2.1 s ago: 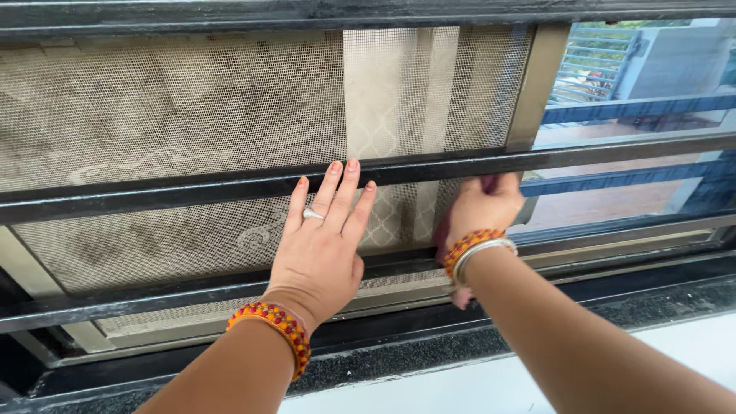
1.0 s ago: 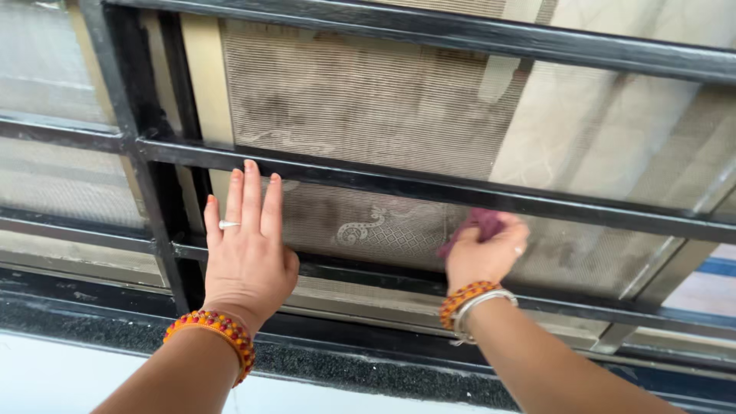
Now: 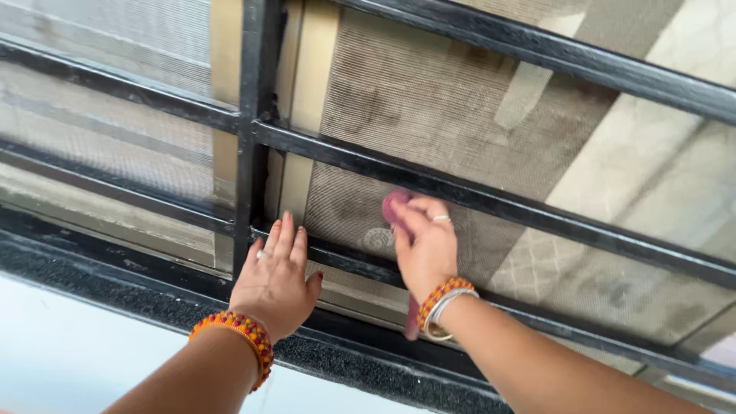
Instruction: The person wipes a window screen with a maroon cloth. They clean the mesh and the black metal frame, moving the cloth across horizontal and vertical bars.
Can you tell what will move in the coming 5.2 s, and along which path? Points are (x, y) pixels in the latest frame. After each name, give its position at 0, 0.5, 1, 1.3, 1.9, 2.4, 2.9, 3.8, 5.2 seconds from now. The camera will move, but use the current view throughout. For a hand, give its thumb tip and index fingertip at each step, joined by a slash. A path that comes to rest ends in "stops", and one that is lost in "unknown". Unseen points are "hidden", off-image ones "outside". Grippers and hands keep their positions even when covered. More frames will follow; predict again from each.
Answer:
maroon cloth: (397, 212) (378, 281) (347, 270) (334, 251) (340, 276) (328, 276) (311, 224) (371, 149) (711, 318)
left hand: (318, 273)/(300, 224) (312, 300)/(309, 237) (307, 307)/(308, 243) (309, 303)/(307, 245) (270, 278)/(260, 237) (282, 275)/(272, 239) (291, 191)/(281, 158) (409, 247)/(377, 162) (653, 303)/(681, 222)
right hand: (399, 225)/(393, 206) (360, 230)/(350, 221) (321, 215)/(303, 206) (317, 198)/(300, 190) (316, 228)/(305, 223) (293, 233)/(292, 226) (299, 163)/(310, 112) (389, 171)/(388, 137) outside

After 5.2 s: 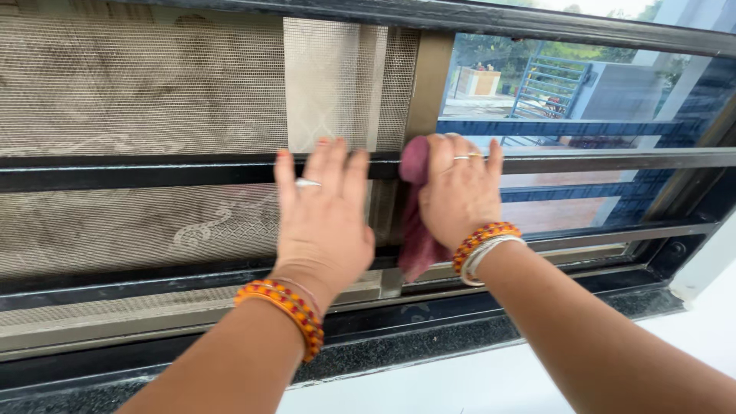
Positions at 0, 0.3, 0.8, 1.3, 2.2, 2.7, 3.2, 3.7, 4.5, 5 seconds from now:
maroon cloth: (416, 219) (469, 178) (375, 244) (441, 216) (306, 195) (80, 249) outside outside outside outside
left hand: (364, 228)/(354, 153) (343, 210)/(336, 147) (362, 196)/(367, 147) (341, 197)/(334, 144) (140, 246)/(109, 165) outside outside outside outside outside
right hand: (432, 183)/(438, 136) (460, 186)/(483, 141) (383, 190)/(381, 139) (456, 189)/(457, 140) (316, 196)/(310, 154) (83, 195)/(39, 139) outside outside outside (37, 90)/outside

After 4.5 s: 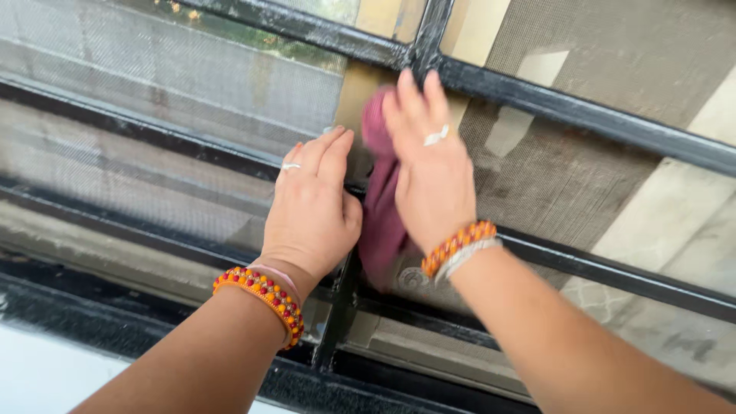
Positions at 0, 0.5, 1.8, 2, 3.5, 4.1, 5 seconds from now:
maroon cloth: (381, 195) (408, 191) (370, 327) (392, 276) (409, 188) (412, 212) (578, 255)
left hand: (343, 191)/(345, 132) (367, 178)/(372, 114) (351, 257)/(341, 268) (374, 204)/(372, 230) (377, 45)/outside (390, 88)/(394, 18) (647, 155)/(622, 77)
right hand: (416, 154)/(391, 101) (450, 153)/(423, 97) (388, 297)/(371, 262) (379, 270)/(396, 216) (394, 82)/(420, 7) (408, 92)/(434, 44) (604, 137)/(629, 83)

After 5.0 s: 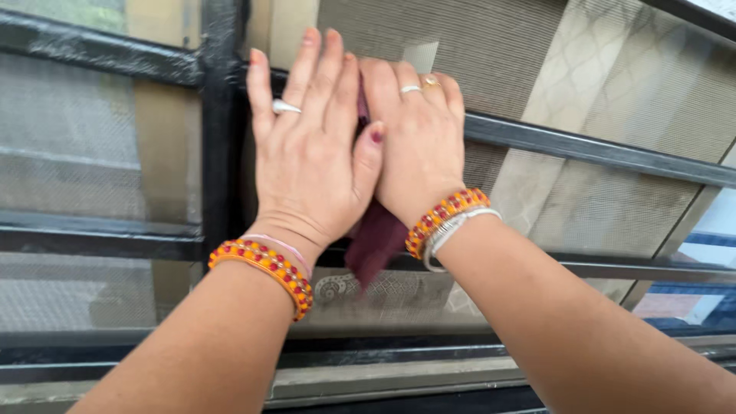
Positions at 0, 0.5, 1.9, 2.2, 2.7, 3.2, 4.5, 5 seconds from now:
maroon cloth: (374, 230) (460, 233) (581, 250) (595, 247) (641, 272) (678, 224) (644, 235) (628, 264)
left hand: (382, 123)/(346, 55) (475, 124)/(446, 63) (663, 127)/(642, 48) (662, 124)/(650, 43) (669, 125)/(639, 44) (646, 136)/(639, 87) (595, 228)/(598, 163) (594, 226)/(582, 168)
right hand: (363, 115)/(361, 61) (456, 118)/(463, 64) (581, 117)/(613, 54) (595, 116)/(624, 57) (628, 119)/(649, 84) (693, 144)/(717, 86) (663, 210)/(675, 153) (653, 228)/(620, 197)

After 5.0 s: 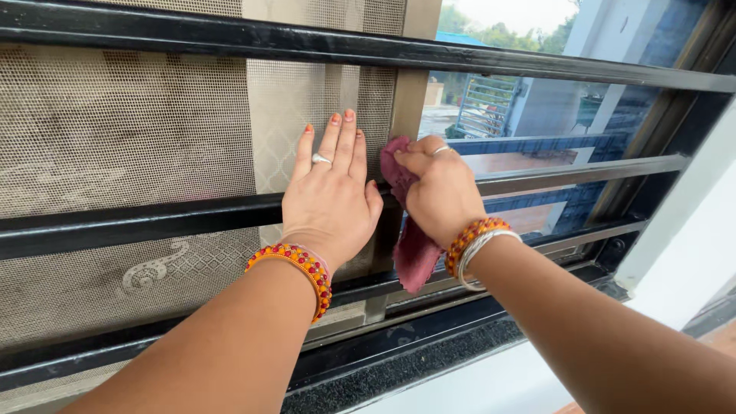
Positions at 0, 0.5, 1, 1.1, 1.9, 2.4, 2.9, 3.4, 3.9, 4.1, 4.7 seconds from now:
maroon cloth: (408, 213) (403, 214) (376, 143) (374, 162) (379, 167) (353, 179) (320, 162) (298, 147) (271, 133) (235, 146) (269, 134)
left hand: (371, 184)/(355, 131) (368, 185)/(350, 128) (337, 183)/(319, 124) (334, 183)/(314, 126) (334, 183)/(315, 129) (338, 188)/(316, 128) (259, 175)/(223, 120) (256, 179)/(223, 121) (242, 178)/(206, 120) (228, 184)/(187, 130) (156, 167)/(114, 109)
right hand: (422, 179)/(396, 154) (412, 184)/(390, 161) (395, 171)/(377, 125) (393, 183)/(370, 151) (397, 148)/(361, 122) (372, 178)/(347, 174) (335, 164)/(315, 156) (320, 152)/(286, 135) (293, 140)/(254, 116) (264, 169)/(237, 172) (285, 135)/(253, 117)

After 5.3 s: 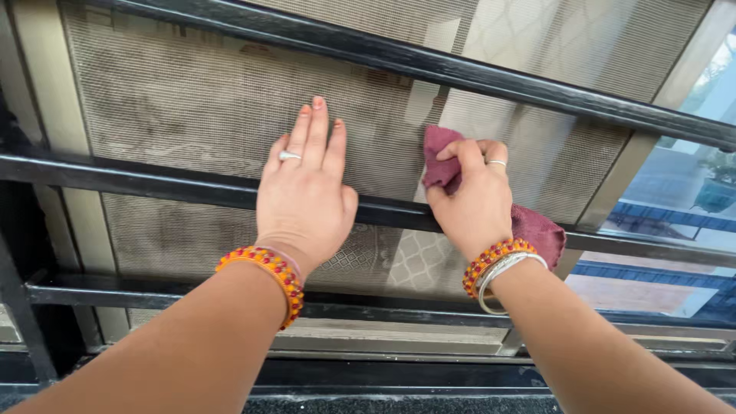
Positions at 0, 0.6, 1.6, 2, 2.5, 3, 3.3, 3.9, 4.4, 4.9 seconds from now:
maroon cloth: (443, 167) (361, 182) (345, 166) (327, 177) (280, 174) (182, 151) (81, 110) (97, 130) (181, 133) (188, 82)
left hand: (343, 184)/(335, 121) (328, 186)/(311, 124) (287, 173)/(243, 107) (284, 174)/(251, 108) (249, 181)/(224, 116) (131, 176)/(89, 118) (86, 193)/(55, 150) (76, 196)/(56, 163) (144, 145)/(113, 121) (137, 46)/(104, 6)
right hand: (438, 186)/(446, 159) (381, 178)/(349, 164) (362, 151)/(335, 138) (345, 173)/(311, 167) (297, 167)/(265, 170) (195, 124)/(151, 117) (112, 114)/(73, 108) (110, 136)/(84, 128) (203, 121)/(176, 99) (211, 36)/outside

